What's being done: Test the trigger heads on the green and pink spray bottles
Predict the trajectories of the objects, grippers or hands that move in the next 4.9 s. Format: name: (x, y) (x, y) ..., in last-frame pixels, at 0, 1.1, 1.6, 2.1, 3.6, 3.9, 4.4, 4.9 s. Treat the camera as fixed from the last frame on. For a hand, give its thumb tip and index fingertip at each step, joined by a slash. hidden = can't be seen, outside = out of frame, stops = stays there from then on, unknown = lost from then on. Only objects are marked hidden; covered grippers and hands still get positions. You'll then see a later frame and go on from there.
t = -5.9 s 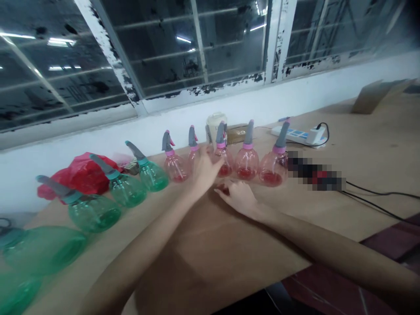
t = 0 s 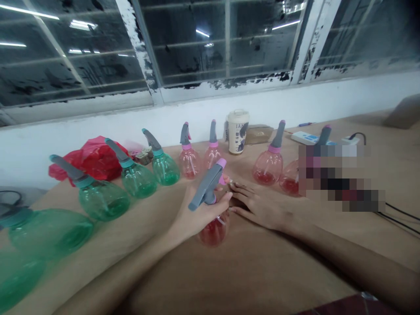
pink spray bottle: hidden hidden (212, 210) (214, 209) (213, 209) (218, 199) (239, 173) (239, 159)
right hand: (233, 210)/(228, 193) (233, 210)/(228, 193) (233, 210)/(228, 193) (233, 211)/(228, 193) (232, 210)/(227, 195) (240, 195)/(234, 190) (237, 191)/(244, 172) (254, 192)/(261, 178)

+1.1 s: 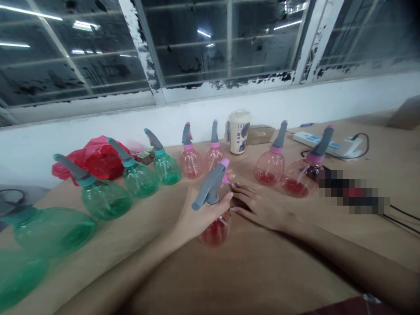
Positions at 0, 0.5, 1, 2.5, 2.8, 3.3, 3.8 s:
pink spray bottle: hidden (214, 210) (215, 208) (215, 209) (220, 199) (241, 173) (241, 159)
right hand: (234, 210)/(229, 193) (234, 210)/(229, 193) (234, 211)/(229, 193) (234, 210)/(228, 195) (242, 195)/(235, 190) (238, 191)/(246, 172) (255, 192)/(263, 178)

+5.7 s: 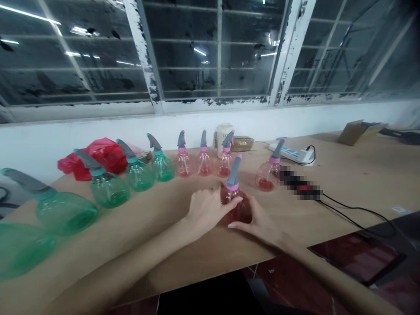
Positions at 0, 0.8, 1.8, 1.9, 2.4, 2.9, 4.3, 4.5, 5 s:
pink spray bottle: (233, 198) (200, 193) stops
left hand: (240, 198)/(222, 193) (210, 179)/(205, 173) (210, 180)/(207, 179) (209, 181)/(207, 182) (210, 181)/(206, 185) (211, 182)/(208, 180) (210, 180)/(207, 183) (211, 181)/(208, 180) (211, 180)/(210, 175)

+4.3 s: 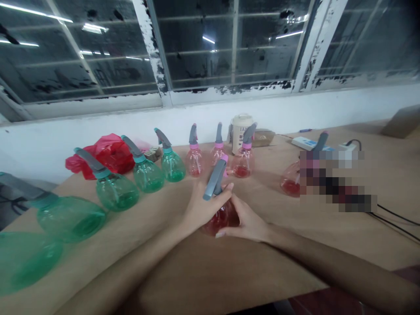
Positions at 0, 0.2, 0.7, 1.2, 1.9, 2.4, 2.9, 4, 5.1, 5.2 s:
pink spray bottle: (218, 202) (217, 203) (217, 203) (217, 204) (217, 204) (217, 203) (217, 204) (218, 203) (264, 171) (265, 167)
left hand: (231, 186)/(227, 189) (232, 186)/(228, 184) (232, 185)/(230, 178) (233, 186)/(232, 172) (233, 186)/(229, 184) (232, 185)/(218, 194) (232, 186)/(229, 179) unknown
right hand: (217, 238)/(217, 188) (218, 238)/(217, 187) (218, 237)/(217, 192) (218, 236)/(217, 190) (218, 236)/(216, 191) (218, 234)/(217, 194) (218, 236)/(216, 195) (218, 234)/(217, 195) (318, 186)/(317, 182) (319, 180)/(322, 172)

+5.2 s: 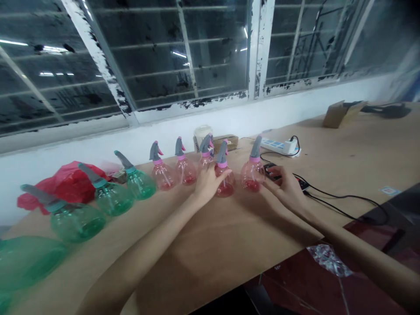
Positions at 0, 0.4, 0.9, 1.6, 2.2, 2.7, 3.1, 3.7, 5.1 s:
pink spray bottle: (223, 174) (231, 168) (231, 167) (228, 169) stops
pink spray bottle: (253, 169) (253, 170) (254, 185) (180, 224) (173, 220) (171, 222) (169, 224) (173, 220) (179, 220)
left hand: (230, 170)/(223, 167) (237, 163)/(228, 161) (234, 165)/(224, 156) (190, 209)/(182, 189) (180, 202)/(182, 192) (183, 202)/(183, 197) (181, 202)/(179, 204) (181, 201)/(181, 210) (182, 201)/(178, 210)
right hand: (260, 180)/(266, 171) (245, 178)/(256, 159) (245, 198)/(255, 174) (170, 256)/(181, 217) (190, 205)/(190, 208) (193, 202)/(194, 209) (193, 203)/(195, 207) (191, 207)/(194, 212) (181, 255)/(183, 213)

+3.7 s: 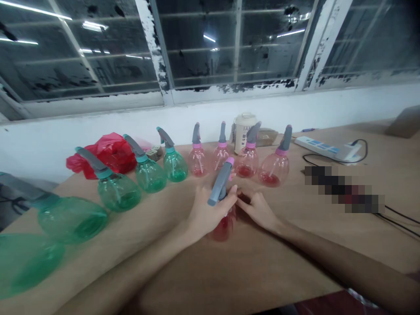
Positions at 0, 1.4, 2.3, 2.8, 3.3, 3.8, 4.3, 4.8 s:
left hand: (234, 188)/(232, 197) (235, 188)/(230, 197) (235, 189)/(233, 192) (235, 190)/(233, 192) (236, 189)/(234, 193) (236, 190)/(233, 197) (238, 190)/(235, 188) (237, 187)/(231, 194)
right hand: (233, 197)/(232, 202) (224, 245)/(222, 201) (224, 248)/(221, 195) (224, 250)/(221, 201) (224, 248)/(221, 195) stops

